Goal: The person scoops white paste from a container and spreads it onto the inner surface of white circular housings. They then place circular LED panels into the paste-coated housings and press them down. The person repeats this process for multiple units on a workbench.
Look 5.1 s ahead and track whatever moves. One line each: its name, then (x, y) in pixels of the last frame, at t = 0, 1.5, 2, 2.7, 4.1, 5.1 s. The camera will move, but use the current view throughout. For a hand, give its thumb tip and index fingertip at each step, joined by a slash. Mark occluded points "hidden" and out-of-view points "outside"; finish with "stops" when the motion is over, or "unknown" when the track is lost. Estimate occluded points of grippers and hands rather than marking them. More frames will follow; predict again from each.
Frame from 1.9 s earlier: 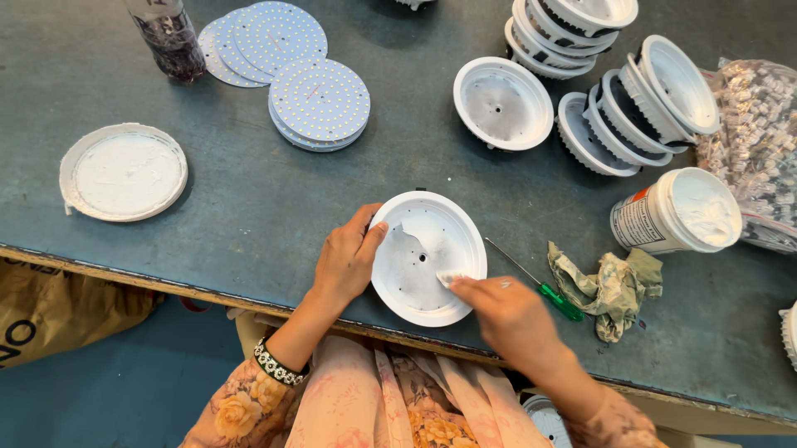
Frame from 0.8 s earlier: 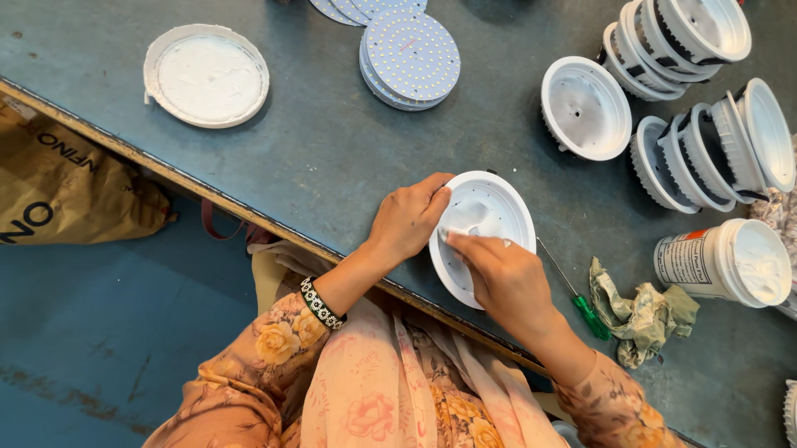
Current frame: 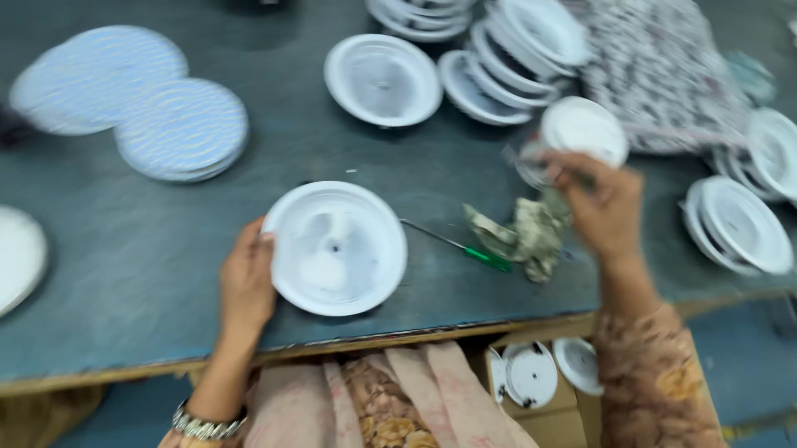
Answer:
white circular housing: (334, 248) (353, 240) (352, 240) (350, 255) (341, 255) (339, 256)
small flat paste scraper: (527, 158) (650, 125) (635, 149) (358, 227) (378, 242) (347, 226)
left hand: (268, 233)/(274, 218) (289, 230)/(288, 214) (289, 232)/(288, 216) (303, 240)/(302, 218) stops
right hand: (555, 169)/(547, 158) (656, 130)/(663, 119) (644, 153)/(649, 143) (390, 235)/(363, 227) (397, 248)/(377, 240) (367, 227)/(351, 221)

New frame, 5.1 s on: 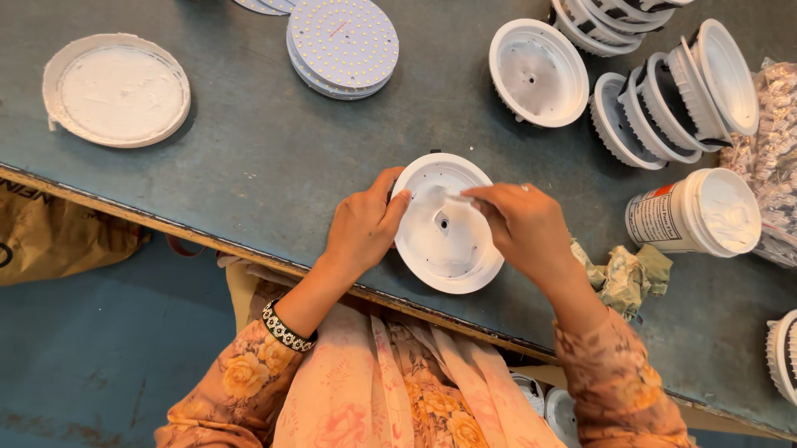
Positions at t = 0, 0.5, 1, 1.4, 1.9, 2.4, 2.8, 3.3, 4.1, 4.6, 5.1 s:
small flat paste scraper: (458, 198) (448, 192) (424, 254) (465, 196) (527, 222) (525, 223) (508, 234) (430, 252) (448, 257) (443, 293) (430, 268)
circular LED panel: (344, 41) (344, 41) (344, 41) (344, 41) (344, 41) (359, 39) (368, 177) (391, 215) (414, 237) (397, 219) (389, 220)
left hand: (406, 192)/(407, 174) (405, 189)/(407, 172) (403, 187)/(404, 169) (406, 187)/(409, 169) (391, 157)/(372, 127) (398, 69)/outside (301, 157)/(369, 96) (331, 208)/(372, 139) (381, 247)/(407, 146) (373, 222)/(370, 138) (343, 210)/(368, 139)
right hand: (477, 205)/(466, 194) (463, 203)/(451, 190) (452, 276)/(426, 257) (478, 205)/(466, 191) (534, 228)/(534, 209) (546, 232)/(538, 216) (521, 249)/(520, 225) (442, 298)/(439, 278) (484, 277)/(479, 265) (475, 305)/(466, 298) (466, 289)/(452, 277)

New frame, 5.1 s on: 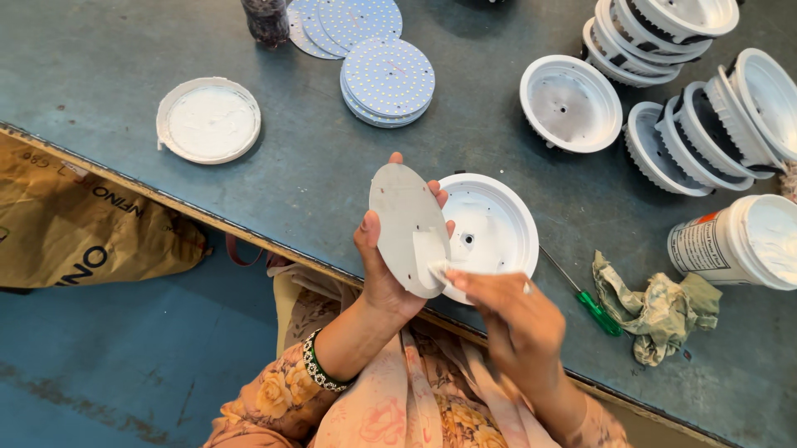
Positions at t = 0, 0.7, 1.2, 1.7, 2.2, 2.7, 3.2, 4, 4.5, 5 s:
small flat paste scraper: (442, 271) (435, 291) (451, 292) outside outside outside outside (684, 204) (632, 225) (584, 235)
circular LED panel: (410, 230) (395, 229) (404, 227) (410, 202) (414, 214) (438, 217) (669, 259) (652, 233) (592, 226) (579, 236)
left hand: (365, 213)/(395, 162) (357, 217)/(373, 166) (356, 214)/(379, 165) (361, 190)/(393, 142) (373, 206)/(390, 157) (395, 198)/(417, 155) (628, 204)/(670, 221) (615, 190)/(655, 187) (551, 185)/(598, 164) (542, 240)/(576, 166)
right hand: (476, 295)/(460, 279) (480, 315)/(456, 301) (485, 309)/(471, 296) outside outside outside outside (724, 232)/(718, 205) (647, 260)/(644, 232) (608, 258)/(615, 237)

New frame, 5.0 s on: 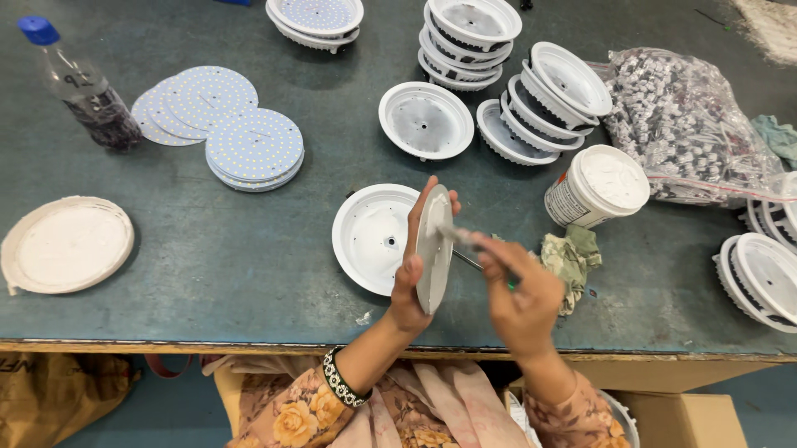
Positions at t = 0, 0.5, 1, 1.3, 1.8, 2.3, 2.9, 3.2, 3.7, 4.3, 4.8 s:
small flat paste scraper: (458, 235) (479, 236) (457, 250) (445, 255) (416, 268) (444, 231) (422, 265) (440, 246) (421, 272) (414, 284) (386, 274)
circular LED panel: (433, 249) (447, 249) (427, 249) (421, 246) (405, 237) (405, 253) (387, 252) (386, 248) (382, 243) (384, 252) (386, 255)
left hand: (410, 260)/(432, 179) (467, 309)/(443, 194) (418, 267)/(429, 197) (402, 243)/(420, 203) (371, 222)/(402, 199) (348, 223)/(416, 204) (333, 223)/(394, 203) (333, 224)/(395, 198) (332, 221)/(390, 194) (334, 233)/(393, 199) (341, 243)/(387, 204)
right hand: (483, 248)/(482, 229) (485, 239)/(480, 218) (458, 258)/(456, 233) (448, 266)/(444, 240) (444, 294)/(431, 275) (481, 251)/(467, 235) (450, 293)/(430, 278) (466, 264)/(452, 249) (454, 287)/(436, 272) (446, 298)/(429, 286) (429, 290)/(405, 277)

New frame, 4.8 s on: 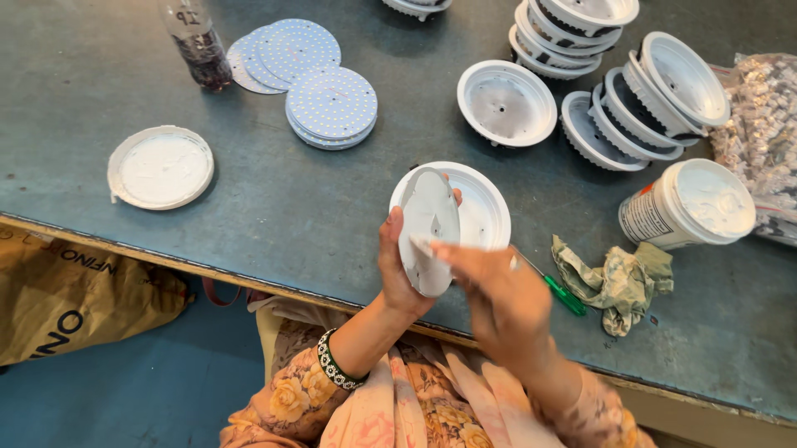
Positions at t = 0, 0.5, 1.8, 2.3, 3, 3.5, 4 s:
white circular housing: (471, 214) (471, 214) (462, 214) (441, 92) outside outside outside
small flat paste scraper: (425, 246) (425, 210) (600, 263) (571, 279) (585, 307) stops
circular LED panel: (428, 231) (415, 235) (459, 217) (445, 90) outside outside outside
white circular housing: (507, 103) (507, 103) (507, 103) (507, 103) (507, 103) (507, 103) (528, 108)
left hand: (387, 210)/(438, 181) (365, 212)/(428, 186) (423, 188)/(393, 144) (387, 86)/(383, 79) outside outside (494, 97)/(491, 86)
right hand: (465, 271)/(443, 252) (457, 236)/(439, 218) (622, 272)/(620, 258) (596, 280)/(589, 269) (594, 297)/(596, 294) (600, 304)/(595, 294) (608, 309)/(596, 298)

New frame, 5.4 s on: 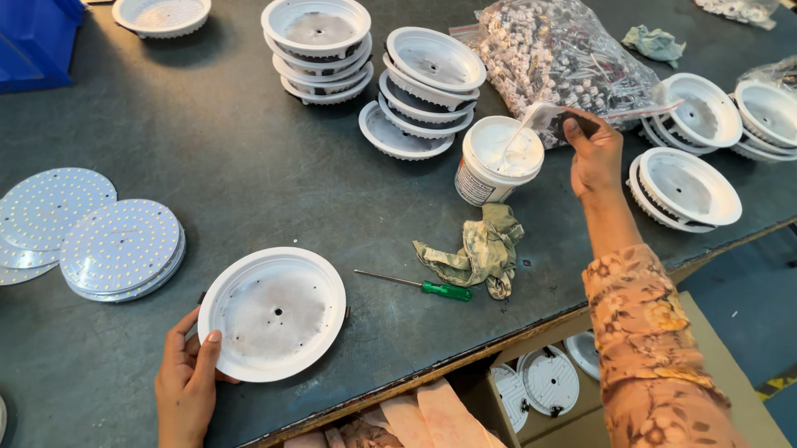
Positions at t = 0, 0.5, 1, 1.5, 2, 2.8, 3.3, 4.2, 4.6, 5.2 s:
small flat paste scraper: (552, 119) (554, 106) (321, 249) (284, 278) (282, 280) (309, 284) (321, 274) (326, 322) (261, 274) (314, 325)
white circular housing: (273, 314) (286, 239) (293, 295) (236, 336) (233, 339) (237, 330) (234, 329) (238, 335) (226, 358) (222, 364)
left hand: (214, 334)/(203, 315) (244, 244)/(245, 226) (272, 264)/(282, 249) (252, 269)/(272, 259) (248, 270)/(270, 263) (251, 271)/(268, 262) (248, 271)/(263, 261) (248, 267)/(262, 261) (241, 269)/(260, 265) (238, 270)/(260, 266)
right hand: (565, 122)/(565, 111) (579, 102)/(577, 99) (342, 244)/(328, 236) (327, 293)/(295, 290) (290, 272)/(270, 271) (341, 278)/(317, 282) (353, 268)/(325, 271) (367, 320)/(333, 320) (278, 272)/(269, 269) (357, 317)/(325, 335)

